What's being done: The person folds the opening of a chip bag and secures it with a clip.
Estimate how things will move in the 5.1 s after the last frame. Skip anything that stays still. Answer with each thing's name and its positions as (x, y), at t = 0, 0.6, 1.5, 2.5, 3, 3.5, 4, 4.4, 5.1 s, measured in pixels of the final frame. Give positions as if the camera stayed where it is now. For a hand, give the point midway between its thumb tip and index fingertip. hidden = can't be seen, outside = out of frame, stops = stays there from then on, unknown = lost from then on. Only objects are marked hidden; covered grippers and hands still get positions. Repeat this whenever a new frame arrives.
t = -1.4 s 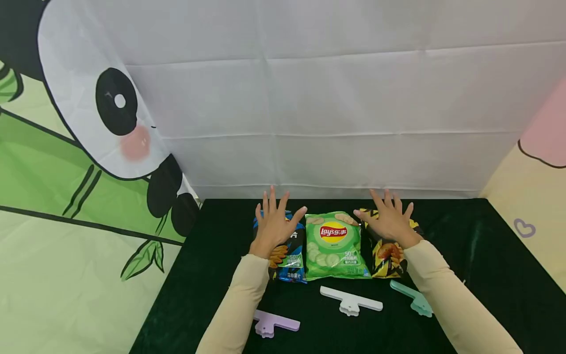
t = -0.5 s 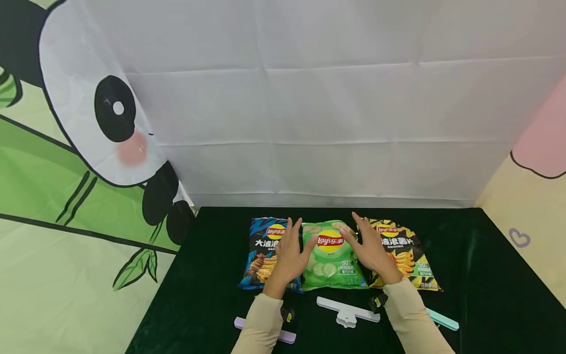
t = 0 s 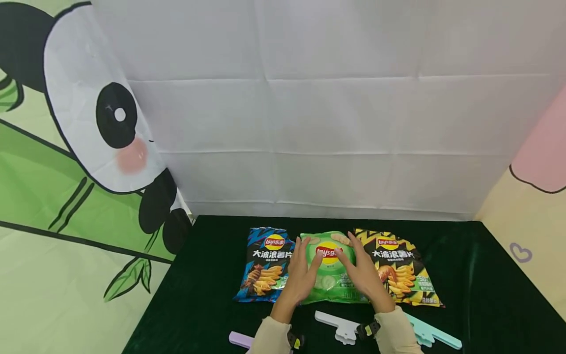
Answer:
green Lay's chip bag: (330, 267) (330, 267) (330, 266) (330, 266) (330, 262) (329, 257) stops
left hand: (306, 245) (314, 252) (310, 252) (306, 253) (303, 249) (299, 246) (298, 245) (296, 244) (294, 243)
right hand: (335, 241) (337, 247) (341, 250) (339, 255) (340, 253) (341, 249) (342, 247) stops

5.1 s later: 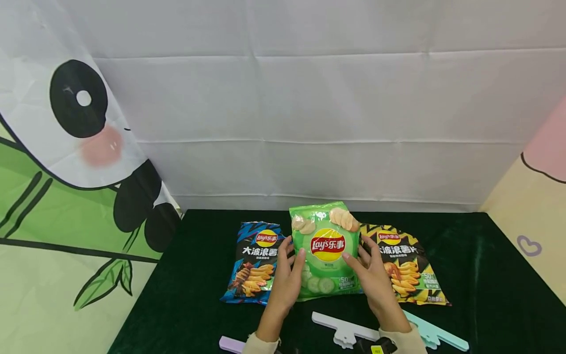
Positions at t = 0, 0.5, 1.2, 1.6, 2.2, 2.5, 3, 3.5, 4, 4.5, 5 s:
green Lay's chip bag: (326, 252) (327, 255) (323, 262) stops
left hand: (289, 241) (286, 239) (288, 239) (284, 234) (298, 215) (314, 215) (318, 214) (323, 216) (329, 221) stops

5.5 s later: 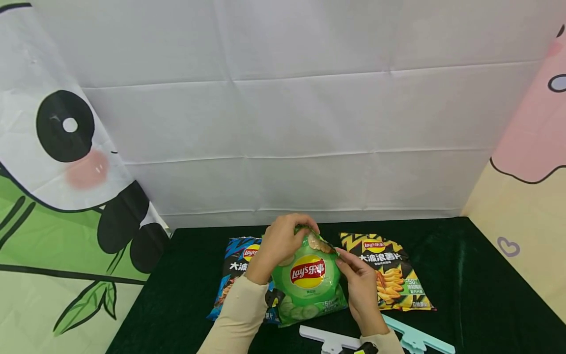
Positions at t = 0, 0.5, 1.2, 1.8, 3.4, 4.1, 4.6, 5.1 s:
right hand: (329, 252) (328, 255) (328, 257) (330, 259) (319, 346) (324, 338) (320, 333) (321, 330)

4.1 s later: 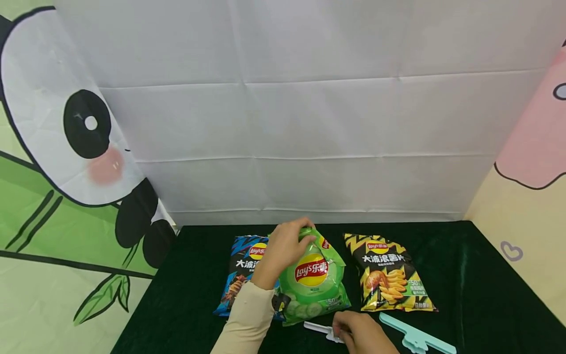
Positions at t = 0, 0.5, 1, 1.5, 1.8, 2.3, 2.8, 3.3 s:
white bag clip: (336, 332) (337, 327) (338, 328) (343, 298) (344, 286) (346, 266) (344, 249) (338, 250)
right hand: (327, 334) (323, 330) (325, 327) (334, 296) (338, 285) (344, 270) (346, 253) (339, 247)

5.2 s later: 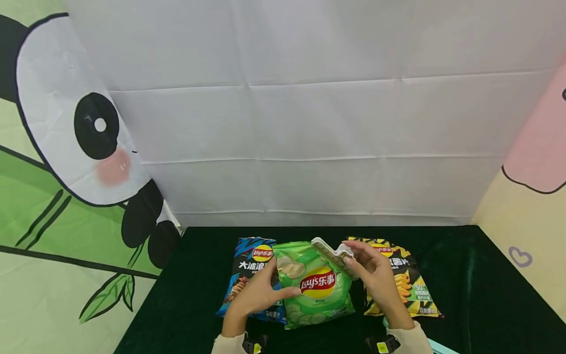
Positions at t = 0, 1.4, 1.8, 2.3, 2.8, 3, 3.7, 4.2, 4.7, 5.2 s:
green Lay's chip bag: (316, 283) (315, 279) (315, 275) (318, 261) (317, 252) (317, 252) (323, 242) (319, 243) (318, 248) (317, 254)
white bag clip: (337, 257) (335, 249) (337, 247) (341, 236) (336, 223) (335, 222) (343, 215) (338, 218) (334, 225) (332, 230)
left hand: (288, 270) (297, 293) (296, 294) (293, 271) (289, 259) (290, 258) (292, 263) (290, 264) (293, 267) (292, 271)
right hand: (338, 250) (332, 285) (328, 292) (331, 281) (334, 267) (335, 265) (341, 257) (337, 258) (337, 260) (335, 263)

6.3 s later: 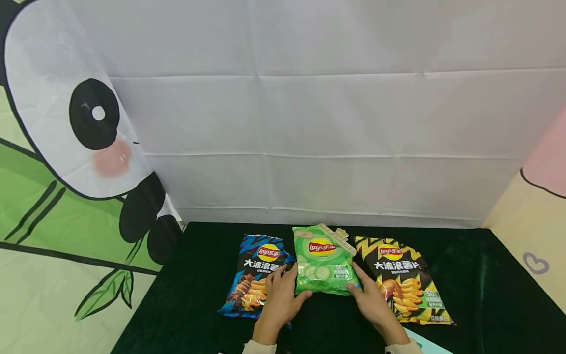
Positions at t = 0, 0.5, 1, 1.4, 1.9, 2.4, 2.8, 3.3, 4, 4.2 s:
left hand: (297, 276) (297, 275) (300, 271) (287, 263) (254, 258) (238, 260) (231, 264) (234, 271) stops
right hand: (341, 269) (341, 268) (339, 266) (335, 259) (322, 261) (295, 284) (278, 296) (271, 296) (263, 296) (264, 295)

